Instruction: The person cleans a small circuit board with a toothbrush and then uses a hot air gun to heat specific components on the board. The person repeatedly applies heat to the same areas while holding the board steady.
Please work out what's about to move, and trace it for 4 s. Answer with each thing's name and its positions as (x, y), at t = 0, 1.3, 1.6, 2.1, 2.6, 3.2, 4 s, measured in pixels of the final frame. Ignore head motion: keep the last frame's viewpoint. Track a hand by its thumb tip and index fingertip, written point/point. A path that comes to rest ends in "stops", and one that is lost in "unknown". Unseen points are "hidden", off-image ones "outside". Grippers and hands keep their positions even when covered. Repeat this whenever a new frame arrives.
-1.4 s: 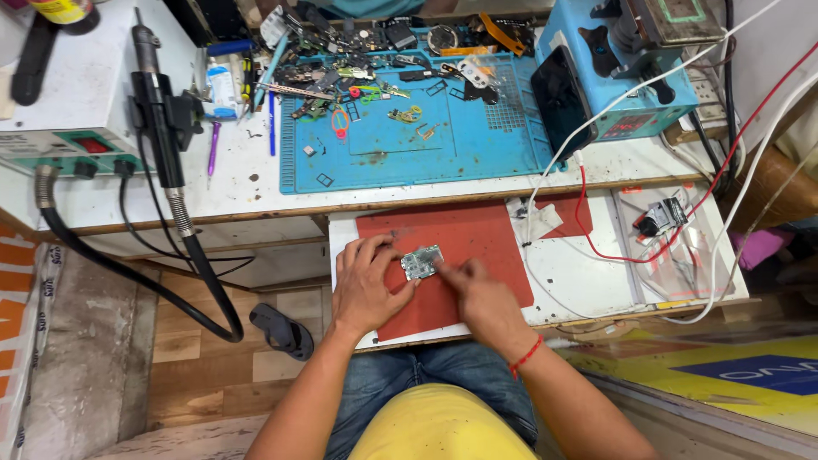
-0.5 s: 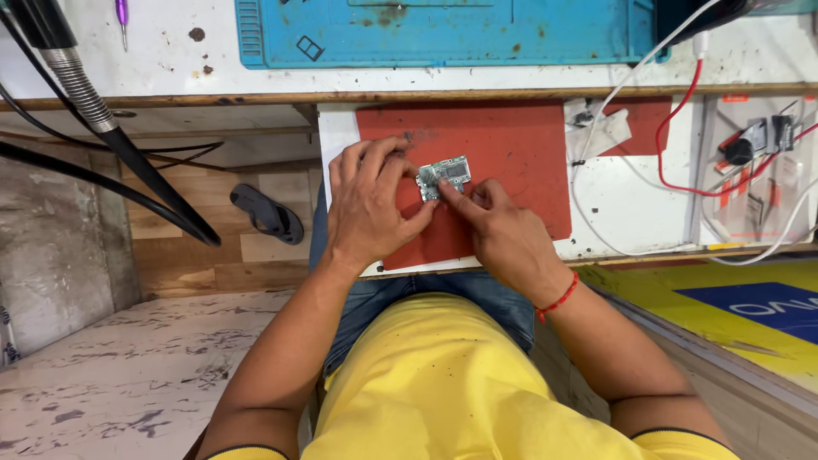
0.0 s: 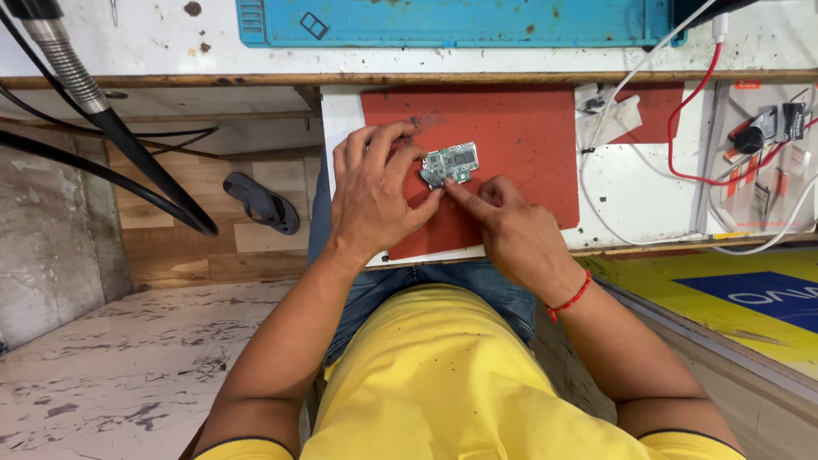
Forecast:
black hot air gun with hose: (35, 8) (35, 8) outside (413, 206) (399, 254) (344, 210) (365, 219)
left hand: (435, 195)/(417, 156) (74, 13)/outside outside (381, 245)/(377, 184) (432, 308)/(419, 221) (394, 198)/(399, 168) (419, 205)/(412, 178)
right hand: (497, 205)/(459, 171) (551, 187)/(574, 149) (550, 193)/(573, 156) (467, 234)/(519, 174) (422, 258)/(438, 218) (473, 176)/(466, 147) (471, 173)/(464, 145)

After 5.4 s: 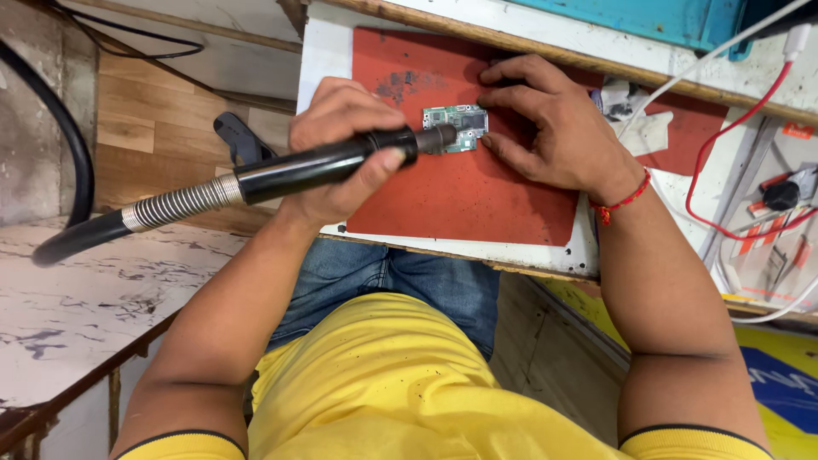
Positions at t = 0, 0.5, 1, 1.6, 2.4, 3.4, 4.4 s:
black hot air gun with hose: (330, 162) (341, 168) (343, 173) (338, 169) (333, 168) (328, 153) (341, 169)
left hand: (402, 158)/(400, 123) (410, 172)/(407, 135) (414, 181)/(413, 144) (410, 164)/(407, 130) (401, 162)/(396, 127) (399, 138)/(389, 106) (414, 169)/(406, 135)

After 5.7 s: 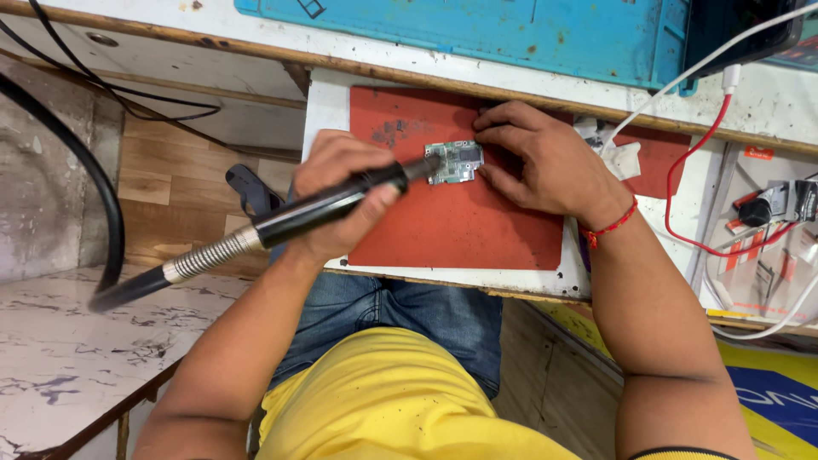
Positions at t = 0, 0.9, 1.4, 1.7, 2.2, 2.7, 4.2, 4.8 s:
black hot air gun with hose: (332, 204) (334, 196) (341, 194) (343, 207) (328, 206) (322, 190) (328, 200) (338, 206)
left hand: (396, 194)/(389, 163) (395, 180)/(388, 149) (411, 186)/(398, 146) (412, 210)/(403, 172) (394, 196)/(389, 167) (386, 171)/(379, 144) (395, 184)/(386, 157) (405, 202)/(397, 169)

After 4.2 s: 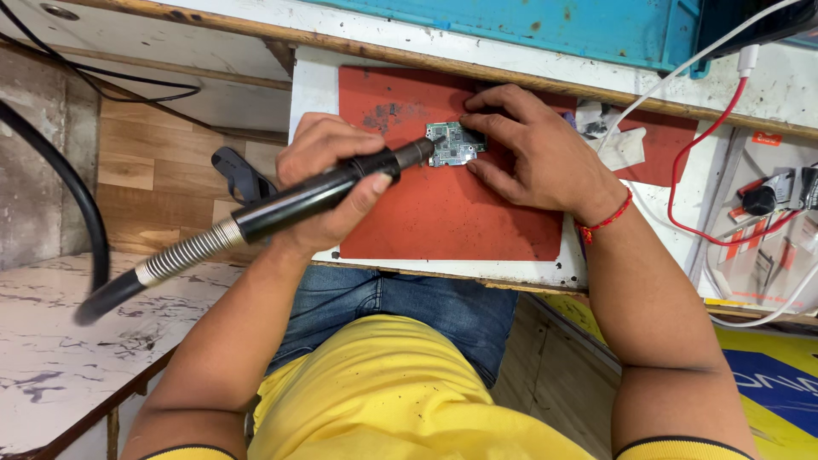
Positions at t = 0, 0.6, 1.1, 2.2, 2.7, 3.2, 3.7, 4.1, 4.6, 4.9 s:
small green circuit board: (455, 143) (454, 142) (451, 150) (440, 157) (443, 151) (449, 156) (452, 151) stops
black hot air gun with hose: (318, 194) (329, 202) (326, 193) (333, 193) (322, 181) (321, 187) (325, 182) (332, 175) (328, 193) (336, 209)
left hand: (389, 179)/(379, 149) (400, 197)/(391, 162) (392, 178)/(381, 147) (400, 189)/(389, 152) (387, 171)/(372, 134) (384, 177)/(373, 138) (392, 177)/(381, 142) (398, 169)/(385, 134) (398, 191)/(389, 153) (402, 216)/(396, 174)

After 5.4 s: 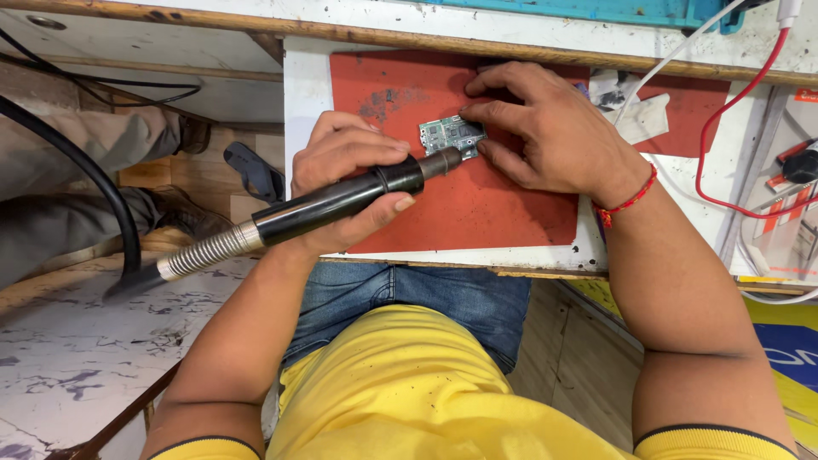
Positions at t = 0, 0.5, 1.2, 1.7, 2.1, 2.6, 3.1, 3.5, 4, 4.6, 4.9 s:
small green circuit board: (451, 137) (455, 140) (451, 134) (456, 135) (459, 129) (465, 125) (466, 128) (456, 131) (449, 136) stops
black hot air gun with hose: (340, 201) (343, 199) (339, 198) (340, 198) (328, 196) (331, 198) (336, 197) (331, 191) (331, 190) (326, 183) (335, 195)
left hand: (413, 202)/(399, 156) (414, 201)/(402, 156) (410, 204)/(398, 157) (407, 201)/(398, 157) (398, 193)/(389, 151) (400, 192)/(387, 151) (407, 201)/(395, 158) (402, 190)/(391, 148) (397, 180)/(384, 142) (396, 178)/(385, 141) (401, 193)/(390, 153)
right hand: (491, 146)/(469, 112) (492, 148)/(471, 110) (492, 145)/(473, 108) (481, 161)/(468, 109) (485, 153)/(476, 103) (489, 151)/(482, 105) (489, 153)/(480, 105) (479, 156)/(470, 109) (484, 143)/(473, 106) stops

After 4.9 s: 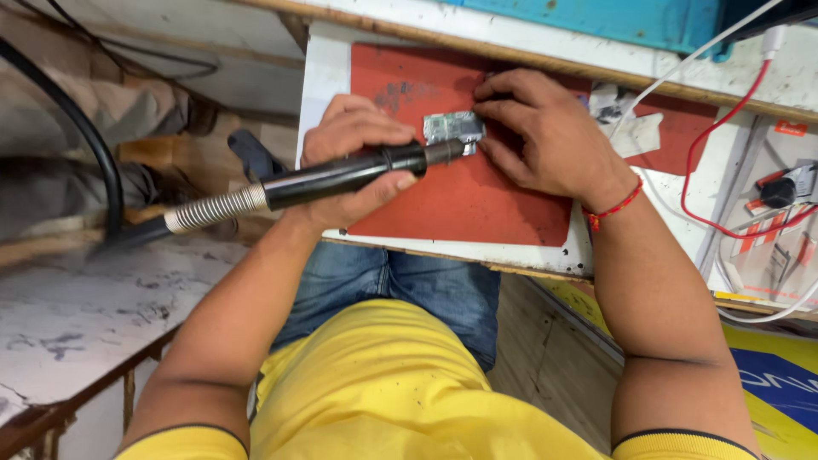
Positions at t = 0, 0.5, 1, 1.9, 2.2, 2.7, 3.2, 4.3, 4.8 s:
small green circuit board: (454, 130) (448, 123) (454, 131) (468, 120) (470, 120) (472, 119) (468, 127) (452, 131) (449, 130)

